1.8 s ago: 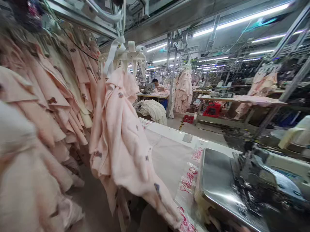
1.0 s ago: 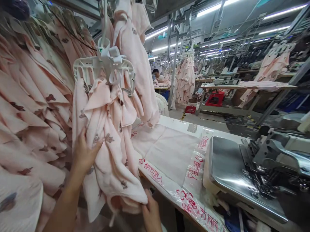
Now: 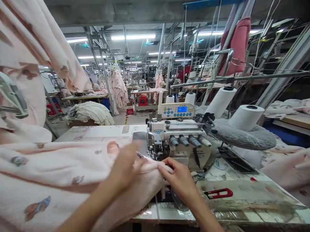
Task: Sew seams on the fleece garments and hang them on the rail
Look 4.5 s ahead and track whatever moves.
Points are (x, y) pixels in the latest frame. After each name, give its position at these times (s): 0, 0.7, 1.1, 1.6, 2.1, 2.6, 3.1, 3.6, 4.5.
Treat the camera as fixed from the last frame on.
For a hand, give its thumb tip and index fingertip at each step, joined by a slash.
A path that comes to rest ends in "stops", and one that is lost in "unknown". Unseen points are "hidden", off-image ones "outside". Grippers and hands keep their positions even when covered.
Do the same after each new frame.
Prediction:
pink fleece garment with bear print: (77, 180) (95, 175) (95, 178) (88, 180) (99, 172) (97, 171) (100, 170) (97, 175) (95, 177)
left hand: (139, 151)/(140, 140) (150, 158)/(152, 162) (151, 158)/(151, 162) (150, 157)/(151, 160) (151, 157)/(149, 161) (152, 158)/(155, 157) (151, 170)/(161, 160) (154, 188)/(160, 177) (154, 175)/(156, 172)
right hand: (160, 162)/(160, 166) (163, 157)/(161, 163) (166, 157)/(165, 160) (166, 173)/(167, 171) (162, 173)/(162, 186) (161, 169)/(158, 181) (160, 170)/(157, 179) (158, 190)/(155, 187) (170, 191)/(162, 187)

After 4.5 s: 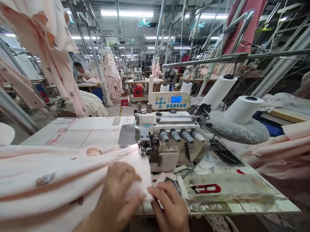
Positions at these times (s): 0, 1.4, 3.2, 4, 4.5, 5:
pink fleece garment with bear print: (68, 180) (33, 184) outside stops
pink fleece garment with bear print: hidden hidden outside outside (41, 189) (72, 176)
left hand: (137, 177)/(141, 173) (104, 144)/(104, 143) outside (45, 142)/(44, 130) (119, 145)/(122, 135) (135, 155)/(136, 161)
right hand: (156, 193)/(147, 189) (137, 190)/(134, 187) unknown

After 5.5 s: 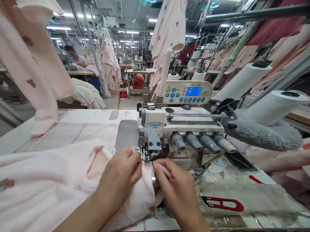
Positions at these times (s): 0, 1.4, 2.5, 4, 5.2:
pink fleece garment with bear print: (63, 187) (61, 184) (61, 185) (43, 191) hidden
left hand: (138, 161)/(138, 169) (139, 163)/(137, 165) (138, 153)/(136, 156) (140, 227)/(151, 228) unknown
right hand: (157, 164)/(153, 169) (158, 196)/(153, 175) (160, 188)/(147, 166) (165, 223)/(153, 217) (161, 188)/(154, 183)

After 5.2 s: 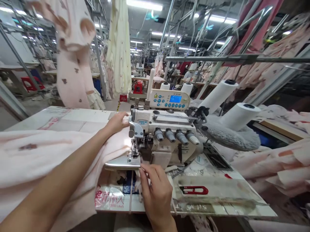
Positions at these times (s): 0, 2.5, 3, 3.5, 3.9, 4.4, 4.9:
pink fleece garment with bear print: hidden outside (54, 32) stops
pink fleece garment with bear print: hidden hidden hidden outside outside hidden (29, 203)

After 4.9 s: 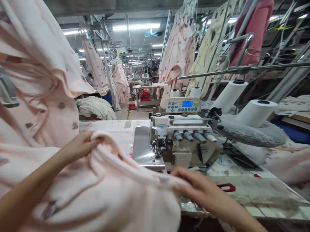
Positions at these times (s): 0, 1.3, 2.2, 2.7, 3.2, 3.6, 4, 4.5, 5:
pink fleece garment with bear print: (92, 190) (86, 185) (90, 182) (93, 183) (95, 178) (98, 178) (95, 177) (83, 181) (84, 181)
right hand: (173, 188)/(171, 190) (166, 154)/(165, 155) (162, 171)/(163, 178) (164, 174)/(159, 160) (166, 171)/(158, 158) (164, 167)/(158, 158) (164, 163)/(157, 157) (163, 184)/(164, 170) (167, 191)/(166, 172)

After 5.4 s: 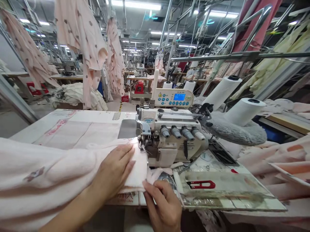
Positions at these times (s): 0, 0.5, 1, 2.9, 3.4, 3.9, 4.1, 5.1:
pink fleece garment with bear print: (63, 177) (66, 173) (45, 162) outside outside stops
left hand: (133, 163)/(139, 151) (131, 132)/(132, 131) (132, 118)/(129, 115) (79, 167)/(84, 157) unknown
right hand: (151, 188)/(143, 183) (150, 160)/(145, 157) (147, 175)/(142, 170) unknown

